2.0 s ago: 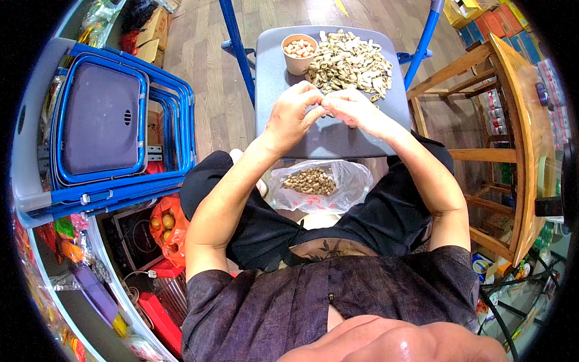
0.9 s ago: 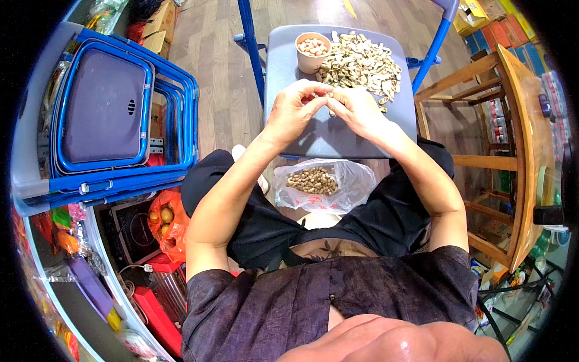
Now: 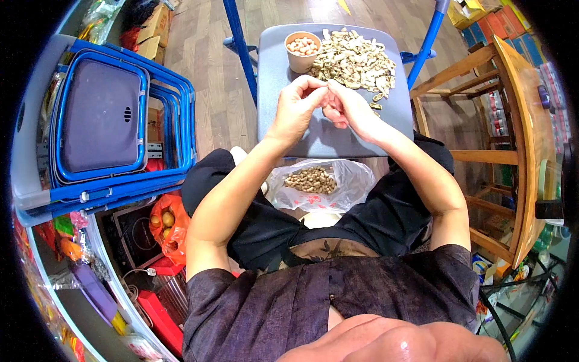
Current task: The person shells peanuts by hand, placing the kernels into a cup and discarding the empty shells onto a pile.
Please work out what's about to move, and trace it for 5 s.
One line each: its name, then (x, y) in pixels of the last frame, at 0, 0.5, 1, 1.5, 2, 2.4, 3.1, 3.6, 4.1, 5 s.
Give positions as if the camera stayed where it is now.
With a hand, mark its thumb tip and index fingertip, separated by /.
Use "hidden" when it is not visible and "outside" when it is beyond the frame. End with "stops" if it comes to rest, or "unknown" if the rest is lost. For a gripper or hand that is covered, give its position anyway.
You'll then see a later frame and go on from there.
peanut in shell: hidden hidden hidden hidden hidden hidden (339, 110) (340, 109) (340, 106) (353, 96)
left hand: (326, 91)/(328, 91) (329, 84)/(332, 84) (318, 82)/(323, 80) (314, 83)/(316, 81) (309, 86)/(317, 83) (318, 87)/(321, 82) (297, 69)/(305, 91) (303, 83)/(309, 81) (275, 60)/(309, 65) (341, 97)/(341, 88)
right hand: (332, 82)/(325, 107) (336, 82)/(327, 103) (333, 80)/(328, 99) (328, 81)/(327, 95) (331, 77)/(327, 93) (327, 80)/(322, 98) (366, 90)/(375, 90) (344, 116)/(347, 112) (339, 110)/(345, 108) (353, 103)/(355, 95)

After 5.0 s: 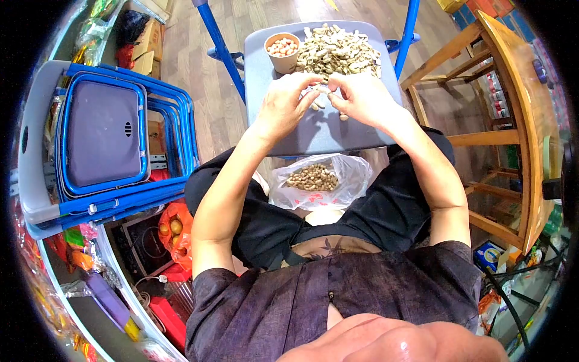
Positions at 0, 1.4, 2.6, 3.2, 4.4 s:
peanut in shell: (325, 89) (303, 86) (304, 90) (300, 92) (288, 88)
left hand: (319, 91)/(319, 83) (307, 91)/(308, 87) (310, 93)/(311, 88) (309, 97)/(310, 92) (289, 82)/(301, 80)
right hand: (334, 96)/(336, 88) (313, 82)/(314, 97) (317, 85)/(317, 99) (314, 88)/(316, 103) (298, 87)/(296, 97)

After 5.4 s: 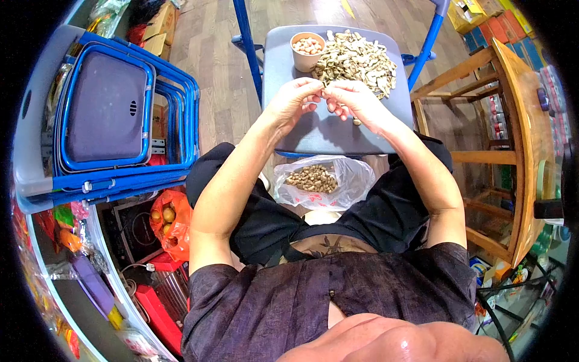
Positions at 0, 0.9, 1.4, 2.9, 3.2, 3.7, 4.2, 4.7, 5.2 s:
peanut in shell: (323, 91) (367, 96) hidden hidden hidden hidden hidden hidden hidden
peanut in shell: hidden (356, 115) (356, 115) (382, 75) (368, 75) (364, 67) (357, 80) (365, 91) (371, 76)
left hand: (320, 84)/(321, 86) (309, 90)/(319, 86) (316, 42)/(320, 37) (371, 81)/(373, 68) (366, 79)/(368, 66) (364, 69)/(367, 62) (355, 85)/(363, 73) (361, 98)/(369, 89) (368, 78)/(370, 74)
right hand: (327, 90)/(326, 101) (368, 102)/(371, 100) (387, 108)/(386, 104) (390, 74)/(385, 80) (375, 67)/(370, 77) (370, 63)/(364, 73) (361, 82)/(353, 85) (370, 94)/(367, 102) (374, 69)/(370, 89)

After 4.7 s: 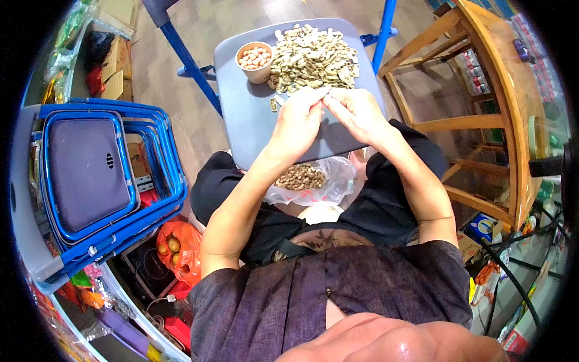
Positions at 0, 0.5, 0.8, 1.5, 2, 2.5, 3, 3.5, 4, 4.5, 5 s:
peanut in shell: (324, 96) (326, 79) (313, 74) (321, 75) (321, 73) (320, 73) (321, 80) (315, 79) (311, 82) hidden hidden
left hand: (321, 105)/(328, 92) (323, 83)/(325, 77) (315, 79)/(314, 71) (322, 79)/(322, 76) (320, 74)/(322, 73) (304, 68)/(315, 64) (322, 79)/(325, 76) (319, 83)/(315, 78) (307, 80)/(307, 76) (265, 56)/(264, 52) (267, 52)/(269, 49)
right hand: (328, 101)/(329, 108) (327, 72)/(328, 93) (317, 67)/(325, 88) (323, 67)/(328, 84) (322, 67)/(326, 83) (327, 63)/(328, 81) (323, 69)/(328, 89) (319, 75)/(322, 93) (317, 73)/(322, 92) (318, 105)/(327, 101) (319, 125)/(324, 119)

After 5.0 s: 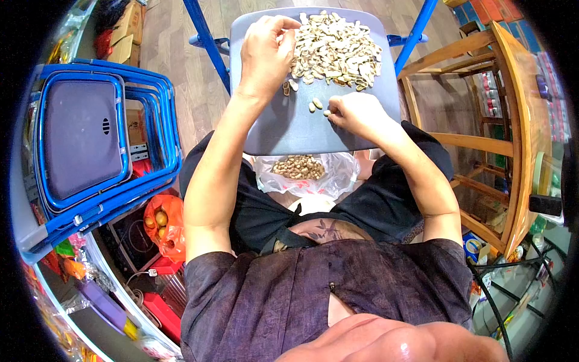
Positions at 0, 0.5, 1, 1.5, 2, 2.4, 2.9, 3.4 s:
peanut in shell: (327, 113) (356, 67) (342, 68) (342, 73) (348, 74) (356, 71) (357, 73) (352, 83)
left hand: (292, 32)/(295, 29) (350, 65)/(360, 60) (341, 69)/(343, 61) (337, 77)/(346, 45) (347, 79)/(351, 69) (354, 76)/(354, 70) (353, 78)/(354, 75) (349, 86)/(347, 84)
right hand: (332, 118)/(338, 113) (360, 65)/(358, 79) (346, 71)/(348, 86) (346, 75)/(348, 88) (353, 72)/(353, 85) (362, 67)/(356, 85) (361, 70)/(364, 88) (350, 79)/(349, 93)

